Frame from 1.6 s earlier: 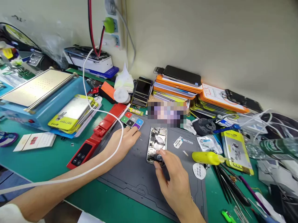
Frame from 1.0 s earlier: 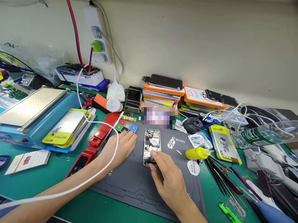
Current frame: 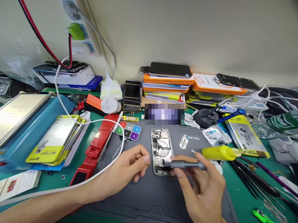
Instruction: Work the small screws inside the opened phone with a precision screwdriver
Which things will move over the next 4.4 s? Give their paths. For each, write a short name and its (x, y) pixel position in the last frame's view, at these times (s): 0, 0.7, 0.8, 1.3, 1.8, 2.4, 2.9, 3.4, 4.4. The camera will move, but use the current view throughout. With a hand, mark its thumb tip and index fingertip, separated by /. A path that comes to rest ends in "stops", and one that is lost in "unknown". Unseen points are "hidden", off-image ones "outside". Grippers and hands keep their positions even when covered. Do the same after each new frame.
grey precision screwdriver: (185, 165) (179, 166) (179, 166) (180, 168) (176, 166) (185, 162) (167, 171) (164, 171) (164, 183)
left hand: (152, 157)/(147, 168) (153, 174)/(156, 177) (153, 174)/(156, 179) (152, 172)/(158, 177) (152, 175)/(158, 180) (138, 145)/(136, 163) (140, 147)/(136, 165) (142, 149)/(139, 165) (136, 143)/(136, 156)
right hand: (179, 166)/(188, 151) (180, 168)/(188, 149) (179, 168)/(186, 149) (180, 169)/(188, 150) (177, 167)/(183, 147) (181, 165)/(198, 143) (169, 173)/(168, 155) (168, 172)/(162, 156) (169, 187)/(158, 180)

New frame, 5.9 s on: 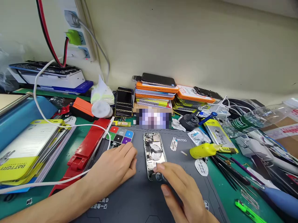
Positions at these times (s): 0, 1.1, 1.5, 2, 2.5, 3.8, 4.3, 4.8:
grey precision screwdriver: (159, 177) (157, 178) (159, 177) (159, 177) (159, 184) (170, 163) (168, 166) (169, 166)
left hand: (130, 156)/(132, 161) (136, 160)/(134, 166) (141, 168)/(143, 173) (143, 165)/(133, 177) (147, 163)/(132, 184) (146, 181)/(145, 186) (146, 178)/(150, 187) (144, 179)/(151, 184)
right hand: (168, 183)/(157, 168) (163, 182)/(153, 170) (164, 180)/(156, 167) (162, 180)/(154, 167) (162, 182)/(152, 171) (173, 165)/(176, 144) (170, 167)/(173, 146) (170, 165)/(174, 147)

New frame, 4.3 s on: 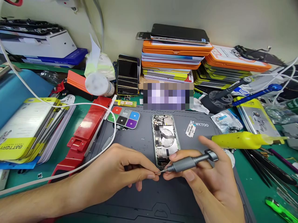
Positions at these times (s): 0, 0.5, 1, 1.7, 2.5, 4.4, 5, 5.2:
grey precision screwdriver: (189, 163) (189, 161) (187, 160) (199, 154) (184, 172) (218, 170) (192, 166) (190, 166)
left hand: (155, 171)/(160, 181) (153, 170)/(161, 177) (155, 172)/(161, 178) (146, 154)/(149, 168) (138, 145)/(139, 152) (156, 166)/(154, 168) (157, 174)/(158, 177) (159, 176)/(158, 180)
right hand: (191, 164)/(199, 137) (190, 160)/(198, 138) (188, 159)/(195, 136) (205, 153)/(220, 125) (180, 174)/(186, 159) (204, 166)/(236, 147) (190, 167)/(208, 147) (188, 168)/(204, 147)

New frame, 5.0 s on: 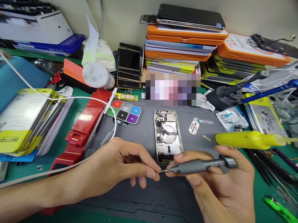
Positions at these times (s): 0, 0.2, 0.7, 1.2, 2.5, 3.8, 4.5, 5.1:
grey precision screwdriver: (198, 166) (195, 166) (193, 162) (193, 162) (210, 156) (178, 165) (178, 166) (185, 161)
left hand: (159, 172)/(160, 175) (160, 175)/(160, 178) (161, 178)/(159, 177) (159, 172)/(159, 177) (144, 145)/(149, 150) (128, 137)/(145, 133) (129, 157)/(144, 147) (127, 154)/(144, 141)
right hand: (194, 167)/(217, 147) (193, 168)/(213, 148) (190, 163)/(206, 143) (192, 164)/(208, 144) (200, 157)/(234, 134) (188, 172)/(179, 159) (184, 170)/(174, 166) (186, 164)/(197, 147)

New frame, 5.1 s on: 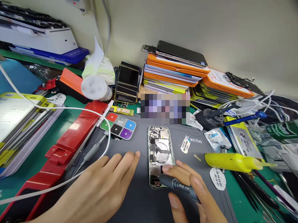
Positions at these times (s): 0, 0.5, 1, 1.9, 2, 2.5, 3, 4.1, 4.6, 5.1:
grey precision screwdriver: (177, 185) (175, 189) (189, 188) (180, 187) (178, 187) (179, 187) (193, 181) hidden (196, 200) (186, 192)
left hand: (116, 174)/(136, 158) (113, 173)/(133, 160) (130, 162)/(131, 167) (132, 154)/(133, 157) (131, 154)/(134, 157) (131, 154)/(135, 153) (140, 165)/(142, 173) (154, 209)/(156, 214) (152, 209)/(159, 217) (152, 216)/outside
right hand: (178, 187)/(189, 171) (173, 187)/(175, 178) (183, 189)/(208, 179) (176, 187)/(177, 181) (175, 187)/(173, 183) (178, 191)/(178, 185) (192, 182)/(207, 169) unknown

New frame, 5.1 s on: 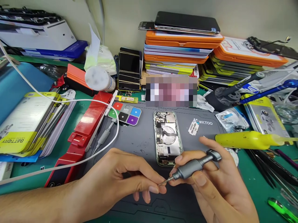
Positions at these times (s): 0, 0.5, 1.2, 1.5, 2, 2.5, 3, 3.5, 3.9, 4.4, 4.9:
grey precision screwdriver: (193, 167) (190, 167) (202, 152) (215, 155) (180, 144) (173, 141) (173, 142) (171, 137) (168, 141) (169, 145) (167, 145)
left hand: (160, 185)/(167, 191) (161, 185)/(165, 193) (160, 183)/(164, 189) (155, 186)/(163, 173) (151, 178)/(160, 166) (152, 170)/(160, 160) (150, 172)/(159, 160) (156, 172)/(160, 147) (161, 183)/(156, 153) (157, 180)/(157, 157) (158, 178)/(159, 152)
right hand: (195, 163)/(199, 138) (194, 163)/(197, 139) (210, 148)/(210, 126) (210, 155)/(239, 132) (176, 145)/(187, 124) (172, 143)/(173, 124) (172, 147)/(172, 128) (172, 144)/(174, 121) (170, 149)/(169, 127) (177, 153)/(166, 134) (177, 154)/(166, 135)

